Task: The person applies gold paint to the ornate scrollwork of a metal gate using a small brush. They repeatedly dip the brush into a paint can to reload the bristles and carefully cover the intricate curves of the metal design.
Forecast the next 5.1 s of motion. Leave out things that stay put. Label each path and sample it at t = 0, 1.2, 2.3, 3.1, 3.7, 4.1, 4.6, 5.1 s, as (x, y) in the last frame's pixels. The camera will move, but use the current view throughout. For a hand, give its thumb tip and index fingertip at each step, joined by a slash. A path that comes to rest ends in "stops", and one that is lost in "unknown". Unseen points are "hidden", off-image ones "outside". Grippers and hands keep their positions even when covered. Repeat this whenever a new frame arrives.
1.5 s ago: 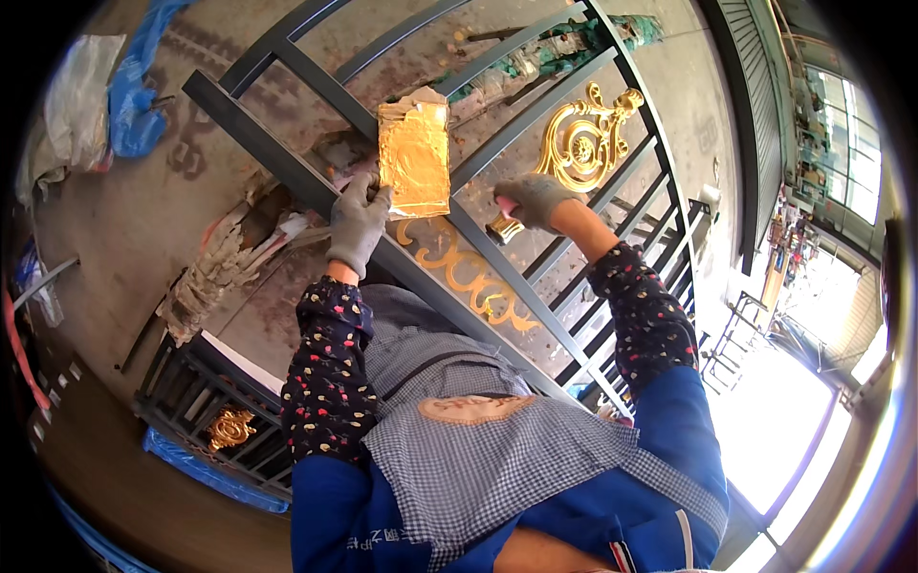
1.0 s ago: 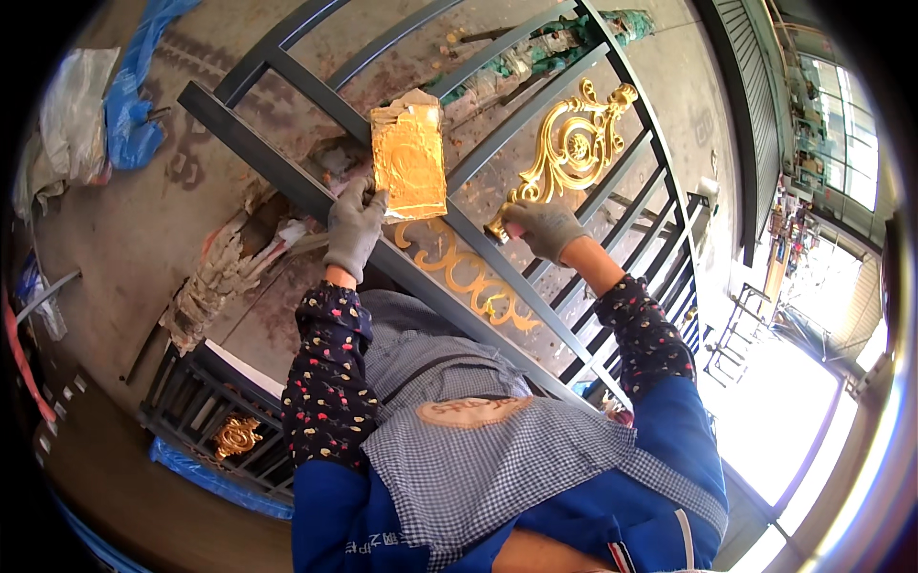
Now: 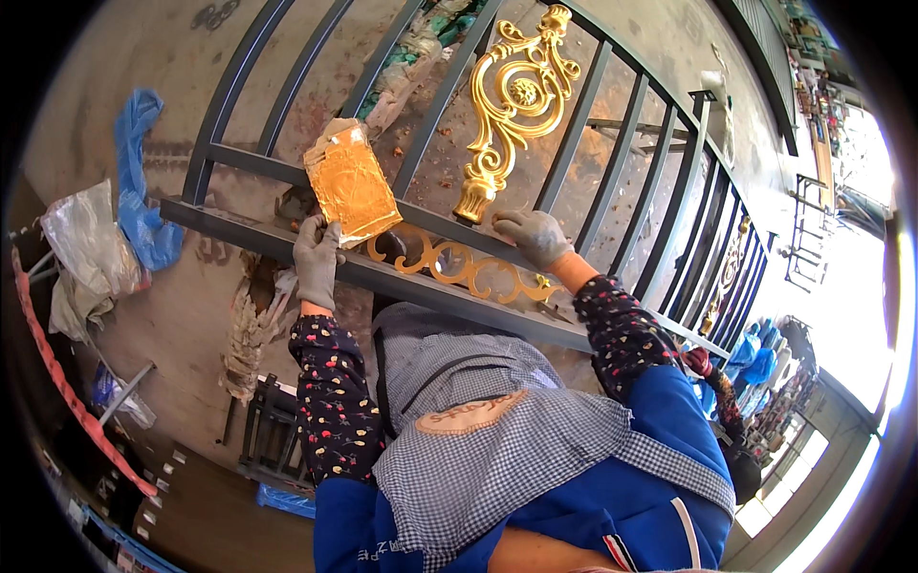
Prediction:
cardboard palette coated in gold paint: (351, 185) (350, 185) (341, 190) (364, 194) (433, 183) (442, 178) (392, 166) (367, 173)
small pink sponge applicator: (501, 226) (455, 207) (498, 209) (484, 204) (525, 190) (470, 185) (504, 189) (485, 213)
left hand: (334, 221)/(332, 217) (336, 222)/(336, 220) (323, 227)/(319, 221) (345, 230)/(341, 223) (410, 223)/(406, 215) (424, 221)/(422, 200) (371, 212)/(366, 192) (353, 214)/(346, 202)
right hand: (507, 237)/(497, 226) (466, 202)/(457, 196) (497, 214)/(499, 200) (481, 208)/(486, 198) (523, 203)/(530, 178) (473, 193)/(472, 172) (499, 201)/(503, 179) (487, 218)/(487, 203)

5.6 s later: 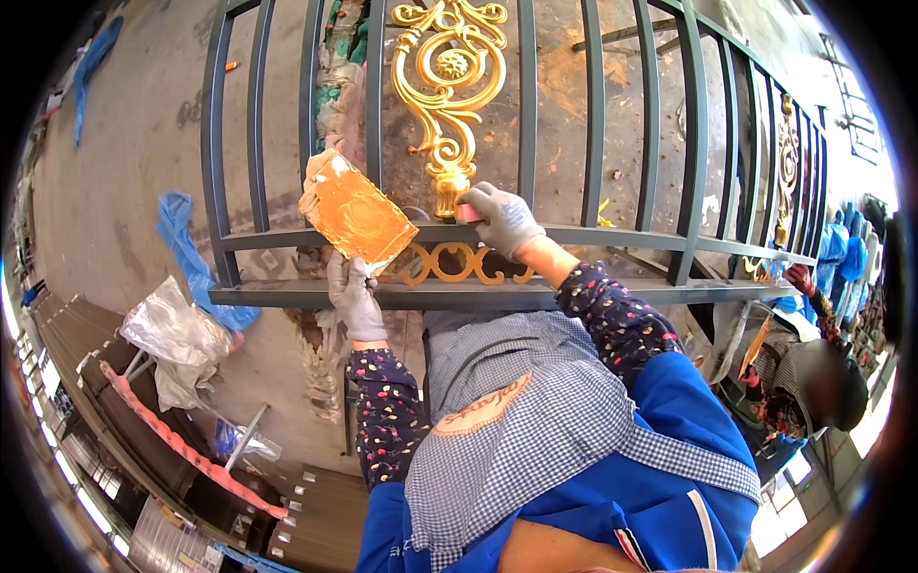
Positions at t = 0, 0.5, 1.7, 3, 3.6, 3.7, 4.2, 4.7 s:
cardboard palette coated in gold paint: (357, 213) (352, 216) (341, 231) (338, 238) (340, 235) (340, 235) (343, 236) (349, 233)
small pink sponge applicator: (468, 212) (450, 212) (425, 162) (483, 171) (468, 208) (485, 201) (495, 172) (467, 134)
left hand: (356, 256)/(347, 244) (355, 262)/(346, 248) (348, 273)/(342, 258) (343, 281)/(332, 265) (344, 278)/(339, 263) (345, 278)/(340, 264) (345, 278)/(340, 263) (352, 279)/(346, 262)
right hand: (477, 216)/(470, 201) (456, 212)/(452, 207) (442, 174)/(437, 168) (483, 183)/(490, 165) (474, 210)/(469, 203) (487, 205)/(483, 195) (491, 176)/(493, 161) (470, 142)/(472, 131)

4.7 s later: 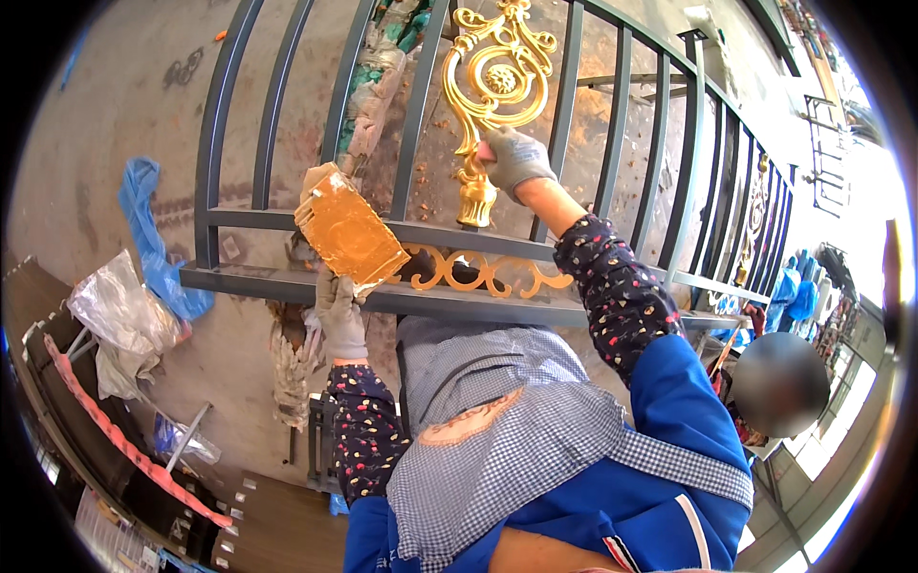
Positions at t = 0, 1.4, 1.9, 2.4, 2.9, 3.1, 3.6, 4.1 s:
cardboard palette coated in gold paint: (349, 229) (365, 218) (391, 188) (394, 186) (444, 178) (448, 179) (352, 141) (347, 125)
small pink sponge applicator: (486, 150) (476, 167) (474, 137) (471, 172) (466, 190) (453, 234) (508, 49) (465, 66)
left hand: (347, 279)/(339, 260) (356, 268)/(347, 248) (374, 233)/(369, 215) (376, 233)/(371, 213) (424, 230)/(418, 207) (425, 235)/(422, 213) (333, 192)/(335, 178) (328, 173)/(331, 164)
right hand: (488, 158)/(491, 148) (478, 178)/(481, 165) (477, 145)/(481, 134) (473, 181)/(475, 164) (466, 202)/(473, 181) (460, 237)/(458, 220) (501, 57)/(517, 45) (469, 71)/(466, 59)

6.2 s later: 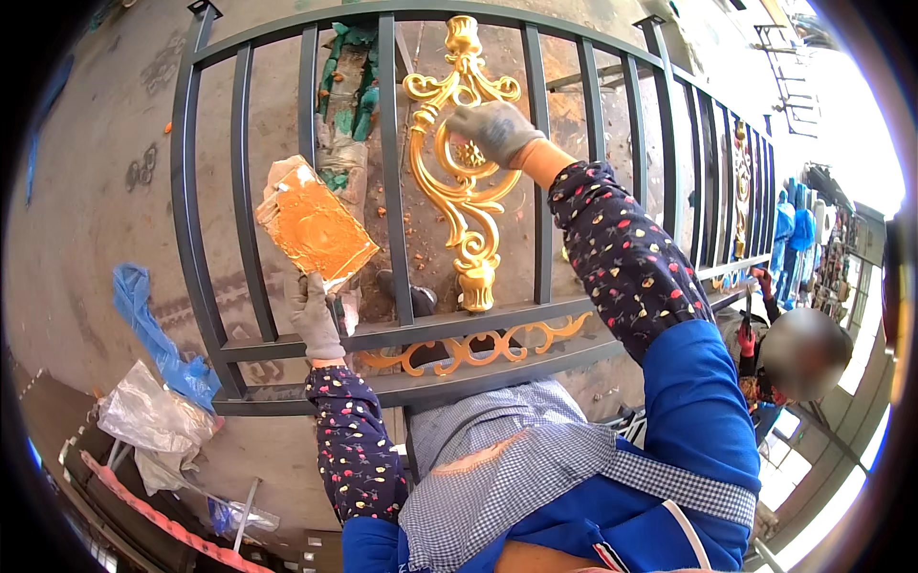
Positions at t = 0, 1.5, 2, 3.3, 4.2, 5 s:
cardboard palette coated in gold paint: (314, 225) (322, 225) (322, 226) (424, 234) (366, 264) (360, 265)
small pink sponge applicator: (452, 126) (500, 136) (508, 150) (517, 196) (540, 153) (487, 187)
left hand: (314, 272)/(311, 264) (324, 275)/(317, 262) (322, 277)/(318, 269) (414, 281)/(406, 262) (357, 309)/(346, 292) (353, 311)/(341, 294)
right hand: (471, 134)/(462, 125) (503, 143)/(502, 135) (507, 162)/(508, 152) (521, 203)/(518, 192) (533, 157)/(538, 150) (494, 196)/(490, 188)

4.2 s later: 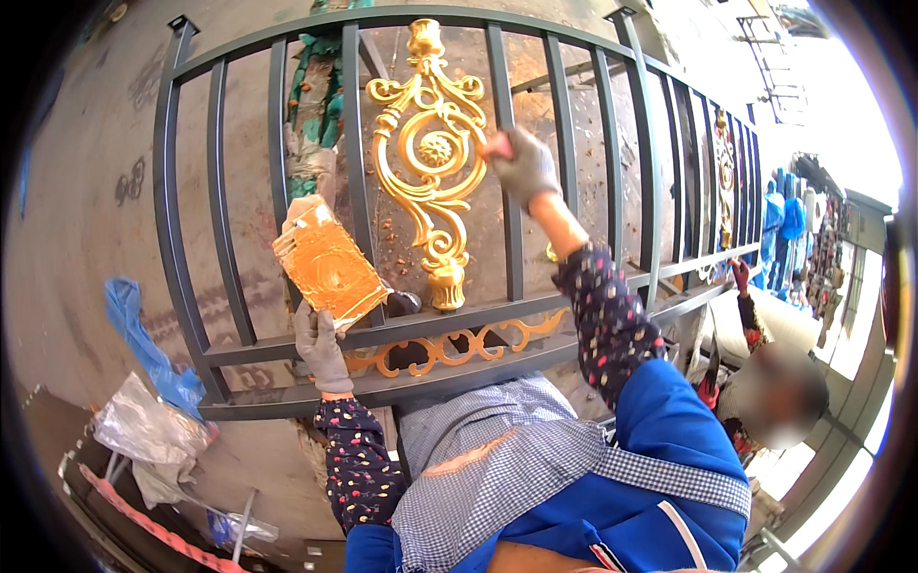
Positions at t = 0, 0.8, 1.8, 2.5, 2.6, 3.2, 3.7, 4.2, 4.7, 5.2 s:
small pink sponge applicator: (496, 146) (444, 184) (472, 221) (450, 186) (442, 124) (408, 49) (406, 61) (419, 78) (465, 62) (459, 44)
right hand: (489, 151)/(494, 143) (452, 193)/(448, 186) (467, 227)/(472, 215) (456, 191)/(450, 184) (445, 130)/(443, 116) (410, 59)/(412, 49) (412, 64)/(411, 57) (424, 81)/(427, 76) (462, 67)/(466, 58) (456, 50)/(458, 47)

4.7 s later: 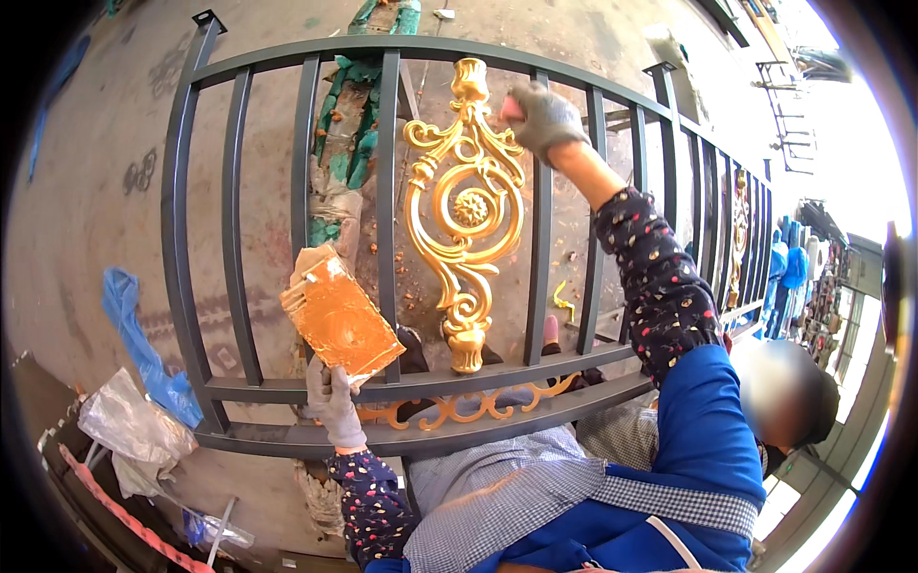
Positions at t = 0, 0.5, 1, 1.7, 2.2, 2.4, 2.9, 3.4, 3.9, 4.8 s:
cardboard palette coated in gold paint: (341, 318) (337, 318) (334, 321) (338, 316) (386, 293) (401, 281) (413, 278) (363, 308) (350, 311) (352, 309)
small pink sponge applicator: (512, 109) (506, 86) (482, 115) (511, 133) (452, 268) (441, 282) (462, 294) (439, 104) (446, 160) (454, 211)
left hand: (337, 366)/(327, 349) (333, 363)/(323, 348) (332, 366)/(320, 350) (333, 366)/(323, 348) (376, 345)/(365, 322) (392, 333)/(382, 310) (400, 331)/(392, 310) (356, 358)/(346, 339) (343, 361)/(334, 342) (346, 359)/(339, 341)
right hand: (509, 115)/(513, 105) (503, 93)/(504, 90) (482, 120)/(480, 109) (518, 139)/(510, 129) (452, 286)/(452, 251) (440, 297)/(437, 267) (469, 299)/(460, 283) (440, 118)/(442, 107) (445, 166)/(446, 150) (451, 225)/(454, 213)

